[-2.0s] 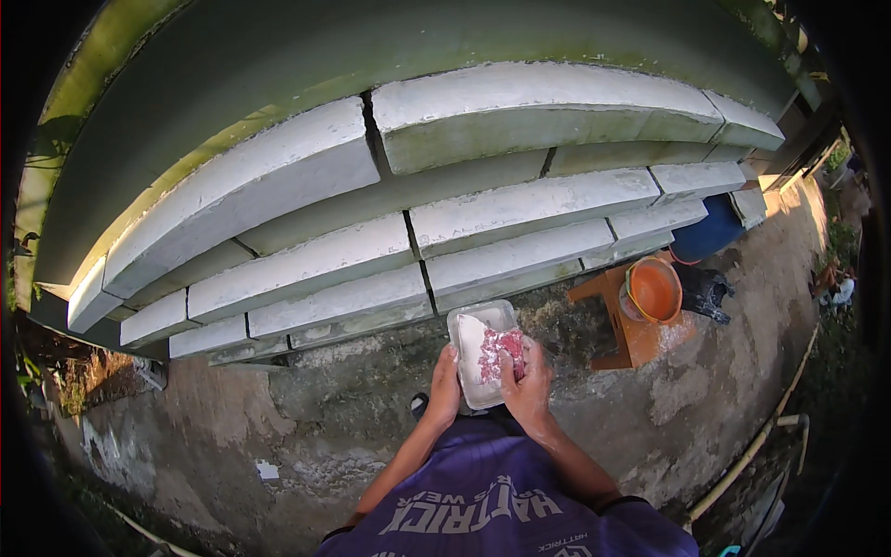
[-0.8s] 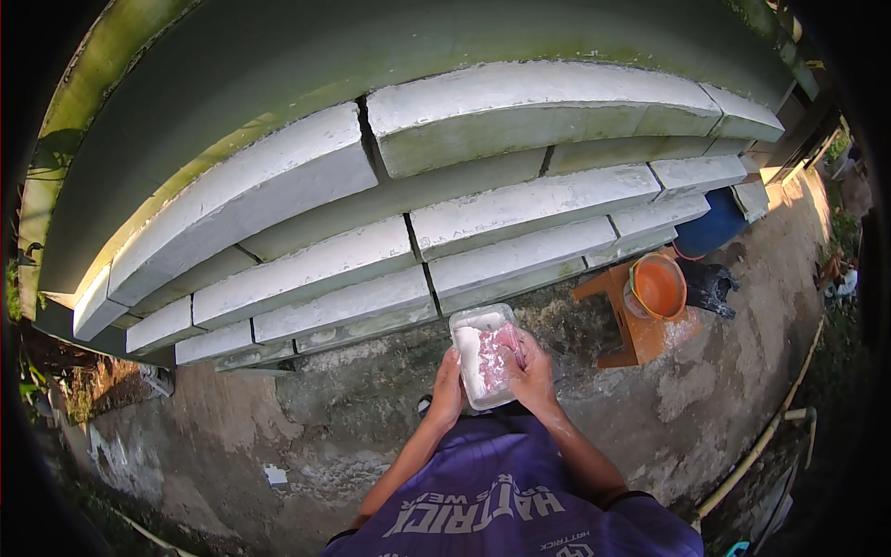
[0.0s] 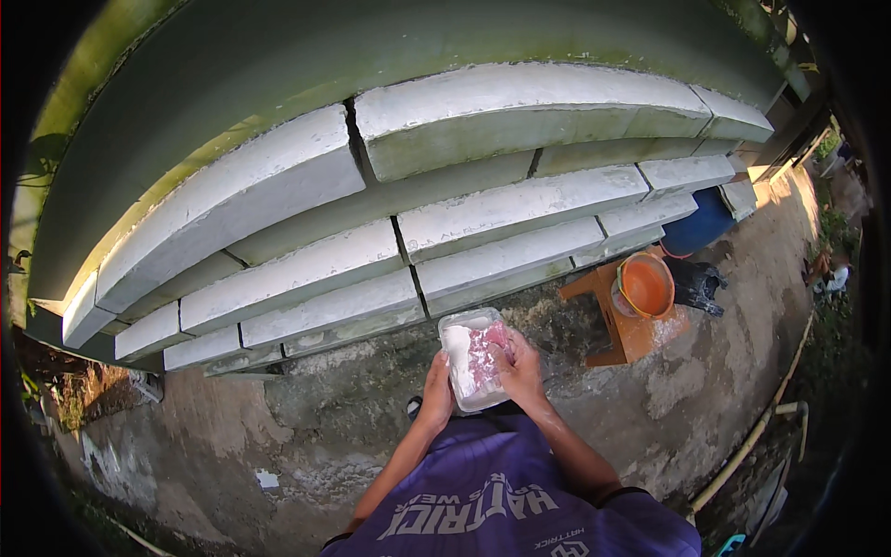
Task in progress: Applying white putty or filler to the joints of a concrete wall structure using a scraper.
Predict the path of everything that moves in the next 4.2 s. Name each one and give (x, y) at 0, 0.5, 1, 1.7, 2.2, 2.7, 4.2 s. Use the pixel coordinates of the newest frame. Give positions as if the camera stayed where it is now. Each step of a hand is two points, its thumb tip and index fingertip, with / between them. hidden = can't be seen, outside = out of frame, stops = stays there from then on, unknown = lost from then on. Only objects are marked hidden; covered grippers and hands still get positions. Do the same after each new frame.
clear plastic tub of white putty: (475, 359) (465, 353) (464, 352) (456, 355) (467, 353) (481, 351) (462, 355)
pink plastic putty scraper: (479, 356) (487, 339) (525, 313) (607, 193) (575, 208) (581, 188) (579, 190)
left hand: (443, 355)/(456, 345) (427, 351)/(445, 340) (429, 354)/(445, 344) (422, 363)/(437, 347) (433, 359)/(448, 346) (447, 356)/(460, 344) (426, 362)/(441, 348)
right hand: (491, 348)/(495, 329) (502, 328)/(503, 310) (542, 318)/(538, 310) (608, 218)/(610, 196) (587, 231)/(574, 209) (590, 205)/(584, 186) (594, 219)/(578, 194)

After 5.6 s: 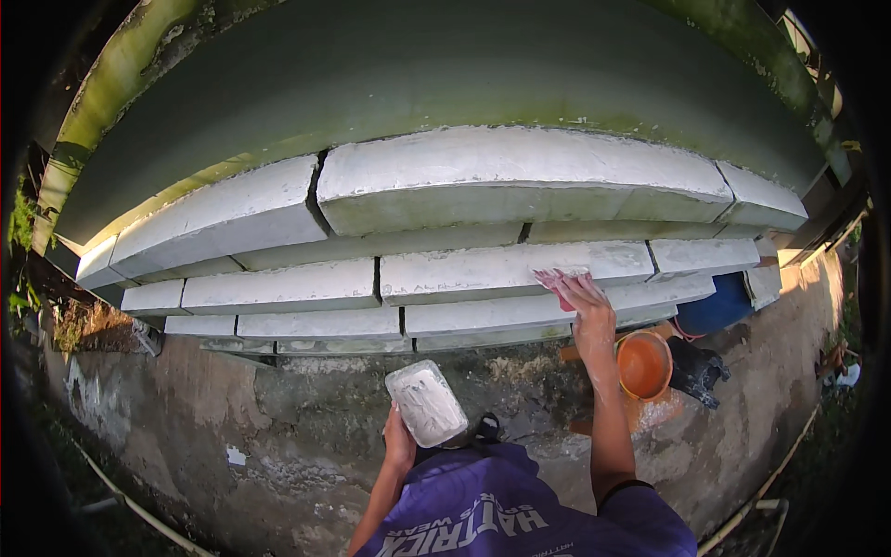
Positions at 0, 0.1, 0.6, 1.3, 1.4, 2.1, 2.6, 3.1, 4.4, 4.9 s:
clear plastic tub of white putty: (426, 404) (432, 405) (448, 414) (442, 408) (437, 408) (426, 407) (425, 409) hidden (426, 405) (432, 405)
pink plastic putty scraper: (561, 283) (573, 264) (577, 261) (555, 282) (554, 295) (551, 267) (561, 263) (568, 264) (546, 290) (581, 270)
left hand: (394, 403)/(412, 394) (400, 405)/(417, 395) (415, 416)/(431, 405) (407, 407)/(425, 397) (403, 406)/(421, 397) (395, 403)/(413, 396) (392, 406)/(411, 399) unknown
right hand: (577, 318)/(559, 289) (588, 292)/(570, 264) (596, 287)/(574, 259) (567, 308)/(548, 287) (575, 318)/(554, 293) (562, 299)/(547, 271) (571, 295)/(556, 266) (580, 296)/(563, 265) (556, 326)/(538, 297) (591, 300)/(575, 271)

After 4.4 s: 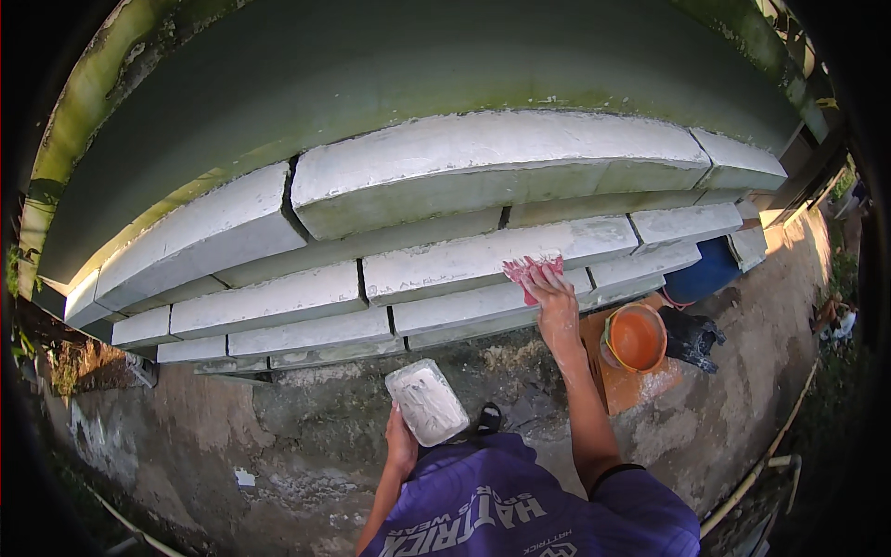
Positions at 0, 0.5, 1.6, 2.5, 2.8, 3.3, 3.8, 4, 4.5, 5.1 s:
pink plastic putty scraper: (532, 273) (564, 250) (563, 245) (545, 271) (553, 261) (534, 307) (541, 279) (528, 300) (538, 281) (536, 285)
right hand: (545, 308)/(524, 281) (578, 278)/(559, 251) (577, 274)/(558, 244) (554, 297)/(535, 273) (563, 294)/(545, 265) (544, 332)/(528, 309) (551, 313)/(536, 287) (549, 333)/(530, 305) (550, 314)/(532, 285) (548, 316)/(530, 290)

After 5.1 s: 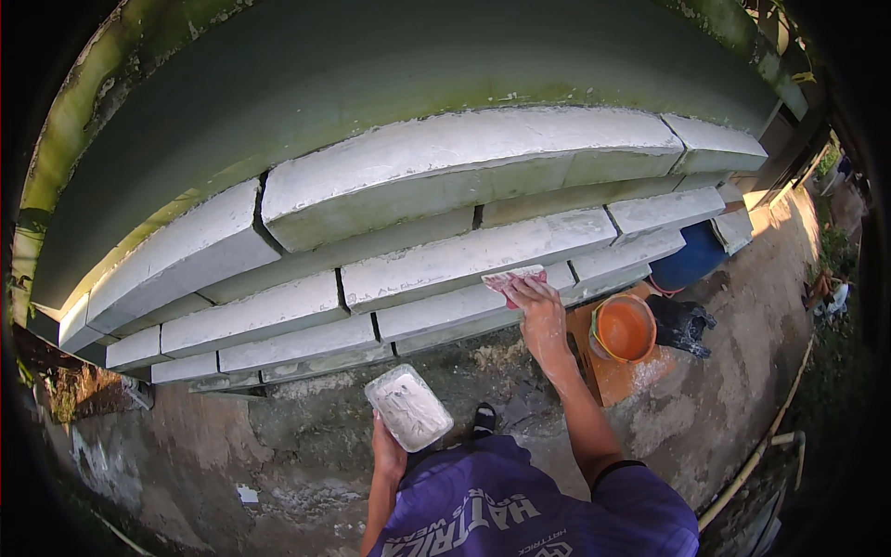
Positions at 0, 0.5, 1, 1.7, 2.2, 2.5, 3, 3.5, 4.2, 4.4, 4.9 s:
clear plastic tub of white putty: hidden (411, 407) (416, 402) (431, 396) (440, 394) (443, 391) (471, 381) (478, 382) (440, 395) (435, 396) (408, 406)
pink plastic putty scraper: (514, 283) (526, 266) (474, 344) (452, 374) (456, 376) (463, 372) (489, 366) (495, 372) (493, 362) (494, 365) (462, 318)
right hand: (528, 313)/(508, 288) (536, 295)/(520, 270) (490, 341)/(492, 327) (459, 365)/(462, 341) (463, 370)/(467, 349) (469, 369)/(472, 348) (494, 358)/(496, 336) (505, 361)/(510, 342) (506, 367)/(507, 354) (505, 379)/(502, 367) (468, 337)/(475, 323)

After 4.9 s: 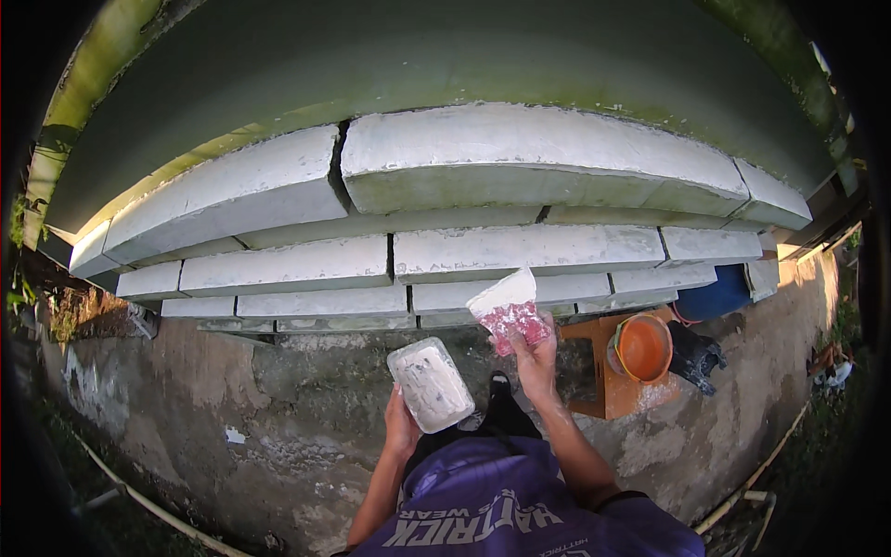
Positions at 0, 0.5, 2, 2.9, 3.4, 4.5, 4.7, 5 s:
pink plastic putty scraper: (508, 309) (487, 268) (462, 279) (493, 269) (430, 283) (484, 284) (500, 262) (471, 292)
right hand: (511, 329)/(520, 316) (495, 290)/(501, 272) (482, 313)/(458, 277) (493, 312)/(476, 273) (454, 312)/(427, 284) (499, 314)/(478, 290) (518, 291)/(496, 265) (484, 316)/(467, 296)

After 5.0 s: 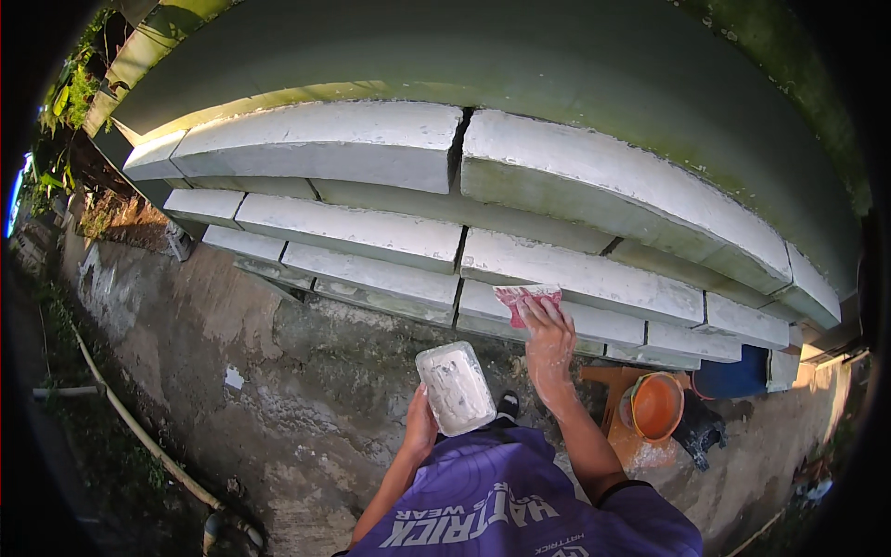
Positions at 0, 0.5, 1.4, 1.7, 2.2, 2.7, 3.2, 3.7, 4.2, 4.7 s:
pink plastic putty scraper: (526, 302) (504, 305) (481, 283) (517, 269) (484, 289) (501, 315) (517, 305) (503, 307) (483, 292) (465, 287)
right hand: (532, 329)/(522, 305) (512, 334)/(501, 308) (508, 309)/(491, 282) (518, 291)/(517, 272) (490, 314)/(483, 290) (509, 338)/(502, 314) (531, 337)/(519, 307) (514, 336)/(507, 308) (495, 323)/(485, 294) (480, 323)/(462, 294)

